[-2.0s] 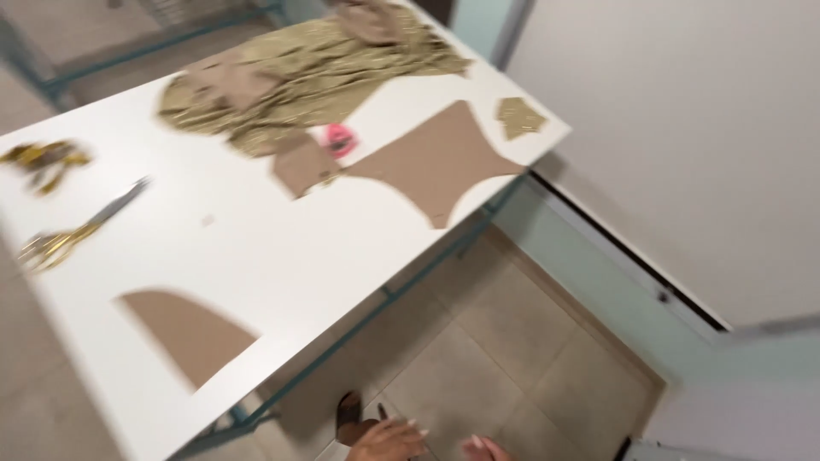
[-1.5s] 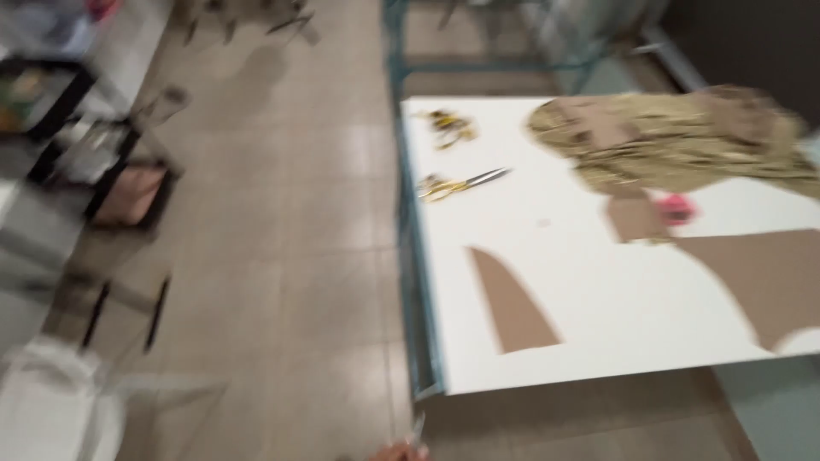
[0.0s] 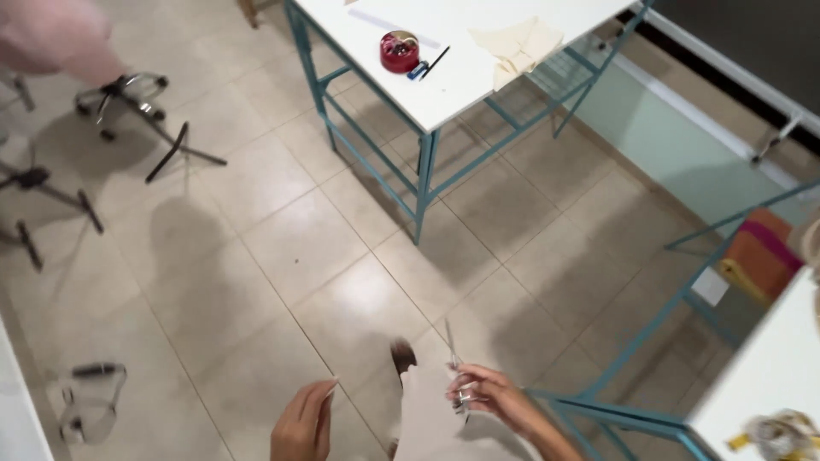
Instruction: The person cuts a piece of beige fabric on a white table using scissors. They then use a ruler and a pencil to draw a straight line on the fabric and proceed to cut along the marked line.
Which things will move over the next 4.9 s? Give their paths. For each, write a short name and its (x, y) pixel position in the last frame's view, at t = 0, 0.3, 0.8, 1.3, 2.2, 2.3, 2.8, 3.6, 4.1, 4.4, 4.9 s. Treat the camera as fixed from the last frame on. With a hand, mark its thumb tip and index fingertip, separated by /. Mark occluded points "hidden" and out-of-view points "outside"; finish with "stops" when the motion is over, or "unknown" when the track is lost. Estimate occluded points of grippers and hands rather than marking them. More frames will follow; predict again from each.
silver scissors: (455, 369) (386, 213) (312, 48) (337, 11) outside outside outside (328, 3) stops
left hand: (327, 398)/(335, 383) (287, 211)/(293, 199) (221, 40)/(230, 39) outside outside outside outside outside outside outside outside
right hand: (470, 384)/(449, 367) (385, 218)/(380, 225) (306, 46)/(315, 58) (325, 7)/(331, 18) outside outside outside outside/(323, 3) stops

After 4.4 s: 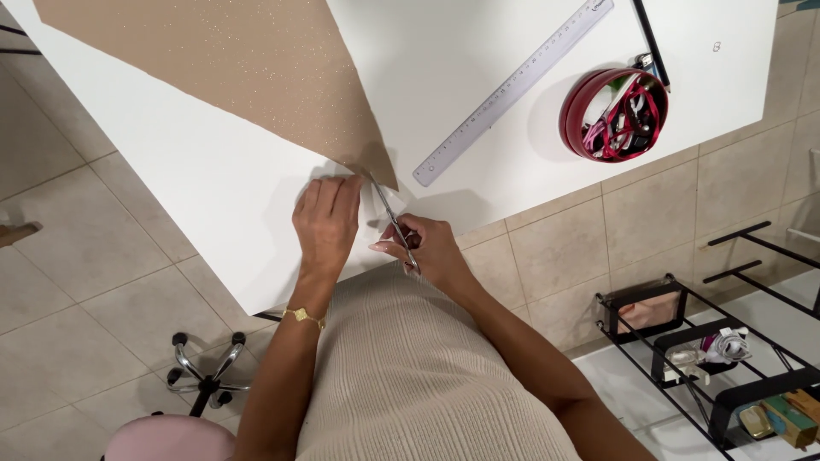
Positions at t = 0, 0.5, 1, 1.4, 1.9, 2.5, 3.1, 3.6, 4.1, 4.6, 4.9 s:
silver scissors: (395, 223) (393, 218) (392, 217) (390, 214) (388, 211) (385, 206) (381, 195) (377, 189) (373, 182) stops
right hand: (375, 250)/(386, 243) (373, 247)/(383, 240) (371, 243)/(383, 240) (369, 241)/(382, 239) (366, 233)/(378, 234) (363, 230)/(379, 231) (360, 218)/(376, 226) (355, 212)/(371, 219) (351, 204)/(367, 213) (348, 198)/(365, 206) (345, 197)/(365, 209)

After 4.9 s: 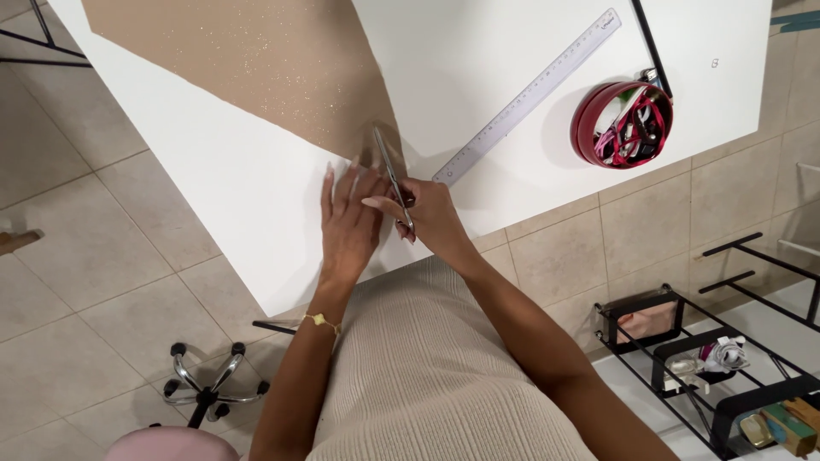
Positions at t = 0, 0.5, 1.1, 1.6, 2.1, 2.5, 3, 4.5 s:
silver scissors: (395, 182) (393, 174) (389, 162) (386, 154) (384, 146) (383, 140) (376, 134) (374, 112)
left hand: (385, 193)/(387, 173) (399, 208)/(405, 177) (398, 208)/(403, 180) (397, 209)/(402, 184) (398, 209)/(402, 188) (398, 209)/(400, 192) (396, 212)/(402, 188) (396, 213)/(406, 184)
right hand: (371, 199)/(388, 211) (368, 193)/(385, 206) (363, 182)/(381, 195) (361, 176)/(379, 189) (358, 166)/(373, 178) (356, 161)/(377, 173) (349, 153)/(374, 168) (349, 139)/(369, 149)

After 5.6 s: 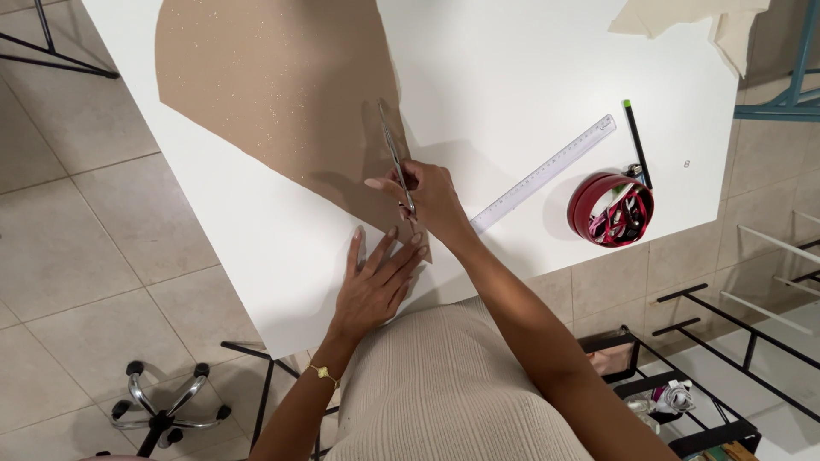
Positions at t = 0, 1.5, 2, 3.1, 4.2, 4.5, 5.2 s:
silver scissors: (397, 164) (391, 138) (389, 131) (383, 110) (376, 92) (374, 83) (371, 71)
right hand: (372, 183)/(389, 192) (366, 159)/(385, 171) (363, 150)/(383, 164) (357, 125)/(379, 142) (348, 107)/(373, 126) (345, 97)/(369, 116) (340, 83)/(367, 106)

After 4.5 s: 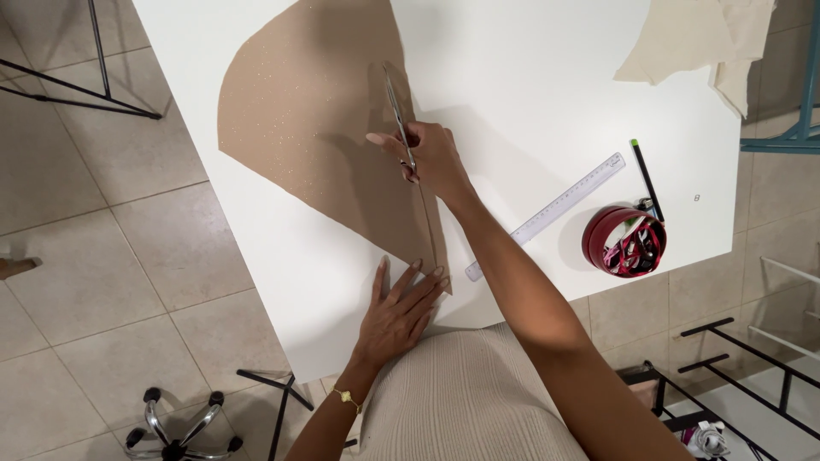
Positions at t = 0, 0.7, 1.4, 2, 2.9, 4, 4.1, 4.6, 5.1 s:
silver scissors: (401, 125) (399, 116) (394, 98) (392, 95) (383, 74) (375, 61) (372, 56) (370, 48) (367, 38)
left hand: (436, 305)/(448, 282) (436, 305)/(448, 282) (432, 307)/(444, 282) (429, 308)/(442, 283) (427, 264)/(439, 237) (427, 269)/(439, 240) stops
right hand: (375, 138)/(395, 154) (371, 126)/(394, 145) (357, 106)/(394, 133) (359, 100)/(407, 125) (349, 78)/(395, 105) (339, 64)/(382, 92) (335, 60)/(373, 92) (330, 48)/(371, 79) (328, 43)/(365, 72)

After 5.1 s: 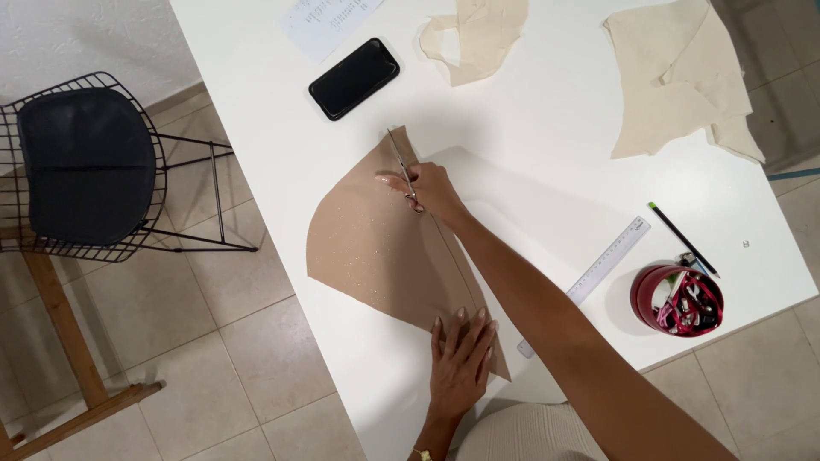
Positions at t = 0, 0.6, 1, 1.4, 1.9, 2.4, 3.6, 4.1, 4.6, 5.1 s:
silver scissors: (405, 170) (403, 169) (523, 165) (547, 154) (553, 166) stops
narrow beige fabric strip: hidden hidden (462, 240) (462, 240) (462, 240) (462, 240) (462, 240) (472, 219) (477, 203) (530, 297)
clear plastic ruler: (586, 284) (586, 284) (586, 284) (586, 284) (586, 284) (586, 284) (614, 265) (627, 269) stops
left hand: (489, 347)/(492, 321) (486, 346)/(490, 321) (447, 301)/(437, 272) (438, 297)/(426, 271) (445, 286)/(431, 257) (443, 293)/(432, 263) (487, 265)/(484, 231) (409, 143)/(403, 118) (384, 163)/(382, 176) (437, 374)/(431, 363)
right hand: (378, 179)/(407, 192) (379, 179)/(402, 191) (501, 186)/(526, 154) (559, 169)/(539, 145) (469, 254)/(456, 224) outside (541, 368)/(530, 339) (526, 367)/(516, 343) (571, 262)/(563, 235) (463, 280)/(447, 258)

